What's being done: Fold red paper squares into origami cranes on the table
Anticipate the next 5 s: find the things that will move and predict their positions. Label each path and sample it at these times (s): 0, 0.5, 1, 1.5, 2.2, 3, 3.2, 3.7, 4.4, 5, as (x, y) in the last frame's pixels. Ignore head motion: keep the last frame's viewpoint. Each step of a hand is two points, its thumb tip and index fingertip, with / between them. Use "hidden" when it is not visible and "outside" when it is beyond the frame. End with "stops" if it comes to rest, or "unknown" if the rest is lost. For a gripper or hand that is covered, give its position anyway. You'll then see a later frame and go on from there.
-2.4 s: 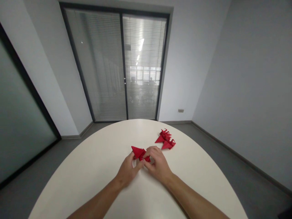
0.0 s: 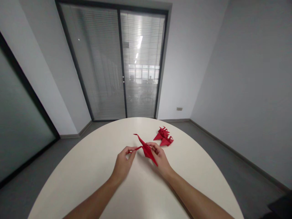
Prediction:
red origami paper: (147, 151) (145, 156) (140, 156) (141, 158) (144, 155) (147, 158) (147, 161) (140, 151) (140, 153) (141, 155)
left hand: (136, 150)/(137, 151) (135, 156)/(137, 144) (141, 155)/(139, 149) (142, 153)/(142, 153) (141, 151)/(140, 158) (140, 152)/(141, 156) (140, 152)/(142, 152) (132, 149)/(135, 149) (139, 154)/(136, 147) (139, 154)/(140, 151)
right hand: (148, 148)/(146, 145) (146, 153)/(142, 150) (146, 151)/(144, 149) (145, 150)/(145, 149) (146, 152)/(147, 145) (151, 146)/(151, 148) (152, 146)/(155, 148) (155, 145)/(153, 144) (145, 156)/(143, 150) (150, 154)/(144, 151)

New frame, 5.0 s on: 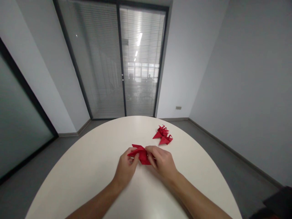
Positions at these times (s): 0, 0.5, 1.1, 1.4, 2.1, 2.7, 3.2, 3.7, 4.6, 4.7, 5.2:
red origami paper: (142, 155) (146, 168) (150, 171) (150, 172) (147, 167) (143, 163) (145, 165) (153, 157) (149, 150) (147, 150) (137, 162)
left hand: (140, 154)/(140, 151) (141, 157)/(144, 158) (139, 171)/(152, 163) (139, 171)/(153, 162) (139, 157)/(143, 157) (136, 152)/(140, 154) (142, 158)/(143, 153) (141, 156)/(138, 146) (135, 150)/(135, 152) (131, 148)/(133, 151) (128, 145)/(127, 147)
right hand: (150, 154)/(144, 151) (149, 154)/(145, 154) (153, 163)/(147, 155) (153, 170)/(148, 156) (149, 165)/(146, 159) (148, 157)/(144, 157) (150, 157)/(146, 156) (161, 143)/(163, 143) (161, 142)/(160, 138) (161, 143)/(160, 138) (152, 150)/(148, 143)

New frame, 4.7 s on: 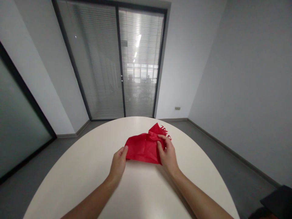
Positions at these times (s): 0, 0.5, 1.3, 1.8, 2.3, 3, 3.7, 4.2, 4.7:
red origami paper: (146, 148) (136, 160) (138, 166) (137, 164) (135, 161) stops
red origami paper: (165, 140) (165, 140) (165, 140) (166, 141) (149, 145) (141, 151) (145, 151) stops
left hand: (130, 146)/(132, 150) (127, 143)/(126, 146) (137, 160)/(138, 148) (141, 163)/(140, 151) (143, 161)/(140, 144) (144, 157)/(141, 151) (141, 153)/(140, 155) (140, 155)/(141, 156) (142, 158)/(142, 152)
right hand: (159, 141)/(158, 136) (150, 148)/(146, 141) (147, 161)/(145, 148) (169, 137)/(172, 132) (151, 144)/(153, 148) (144, 153)/(145, 154) (144, 156)/(146, 146) (144, 155)/(146, 155) (144, 158)/(145, 150)

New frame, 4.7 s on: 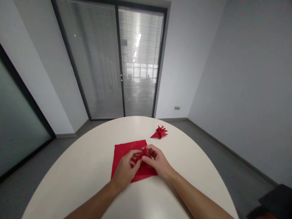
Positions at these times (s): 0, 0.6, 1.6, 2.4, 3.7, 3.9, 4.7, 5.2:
red origami paper: (142, 154) (142, 156) (142, 158) (139, 154) (140, 166) (139, 164) (142, 152) (138, 150)
left hand: (140, 159)/(141, 153) (141, 156)/(140, 152) (143, 159)/(142, 163) (135, 151)/(137, 151) (136, 155)/(137, 156) (135, 154)/(137, 153) (138, 152)/(136, 151) (140, 152)/(138, 154)
right hand: (142, 159)/(143, 151) (143, 154)/(147, 155) (141, 155)/(145, 157) (142, 156)/(143, 149) (143, 162)/(141, 156) (140, 163)/(139, 159) (144, 154)/(141, 153) (141, 160)/(137, 148)

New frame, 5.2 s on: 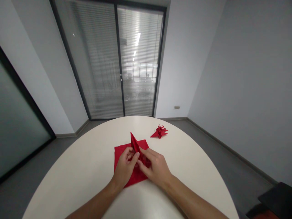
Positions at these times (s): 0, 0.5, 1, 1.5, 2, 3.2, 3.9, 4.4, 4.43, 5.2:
red origami paper: (137, 150) (139, 152) (141, 156) (141, 158) (145, 153) (139, 154) (140, 149) (141, 151) (141, 150) (148, 161)
left hand: (139, 153)/(138, 154) (140, 153)/(138, 157) (141, 156)/(140, 158) (134, 150)/(135, 152) (138, 156)/(137, 149) (133, 156)/(131, 149) (127, 148)/(126, 148) (132, 152)/(127, 143) (132, 152)/(127, 143) (134, 152)/(134, 149)
right hand: (140, 160)/(137, 149) (145, 154)/(142, 149) (147, 152)/(143, 149) (151, 146)/(149, 147) (153, 145)/(151, 145) (147, 150)/(148, 141) (149, 149)/(153, 135) (150, 147)/(151, 134) (150, 147)/(151, 134) (146, 149)/(147, 148)

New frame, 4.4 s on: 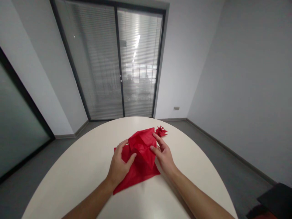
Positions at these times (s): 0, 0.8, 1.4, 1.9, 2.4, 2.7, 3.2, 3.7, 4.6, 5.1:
red origami paper: (142, 150) (149, 160) (144, 158) (142, 157) (142, 157) (143, 160) (145, 157) (146, 155) (143, 158) (142, 158)
left hand: (133, 151)/(129, 143) (135, 151)/(135, 148) (140, 153)/(138, 144) (137, 155)/(129, 142) (137, 162)/(138, 151) (137, 159)/(137, 149) (139, 161)/(141, 148) (134, 155)/(136, 154) stops
right hand: (151, 146)/(152, 134) (148, 148)/(148, 148) (147, 159)/(147, 155) (160, 190)/(142, 147) (139, 163)/(139, 149) (146, 151)/(142, 152) (148, 148)/(144, 149) (152, 145)/(155, 142) (149, 149)/(143, 150) (148, 150)/(143, 149)

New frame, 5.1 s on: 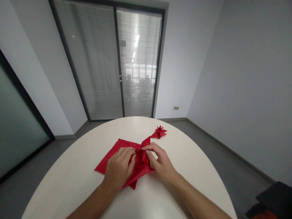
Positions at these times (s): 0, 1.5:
left hand: (133, 155)/(135, 155) (126, 146)/(124, 148)
right hand: (147, 151)/(142, 150) (150, 146)/(148, 145)

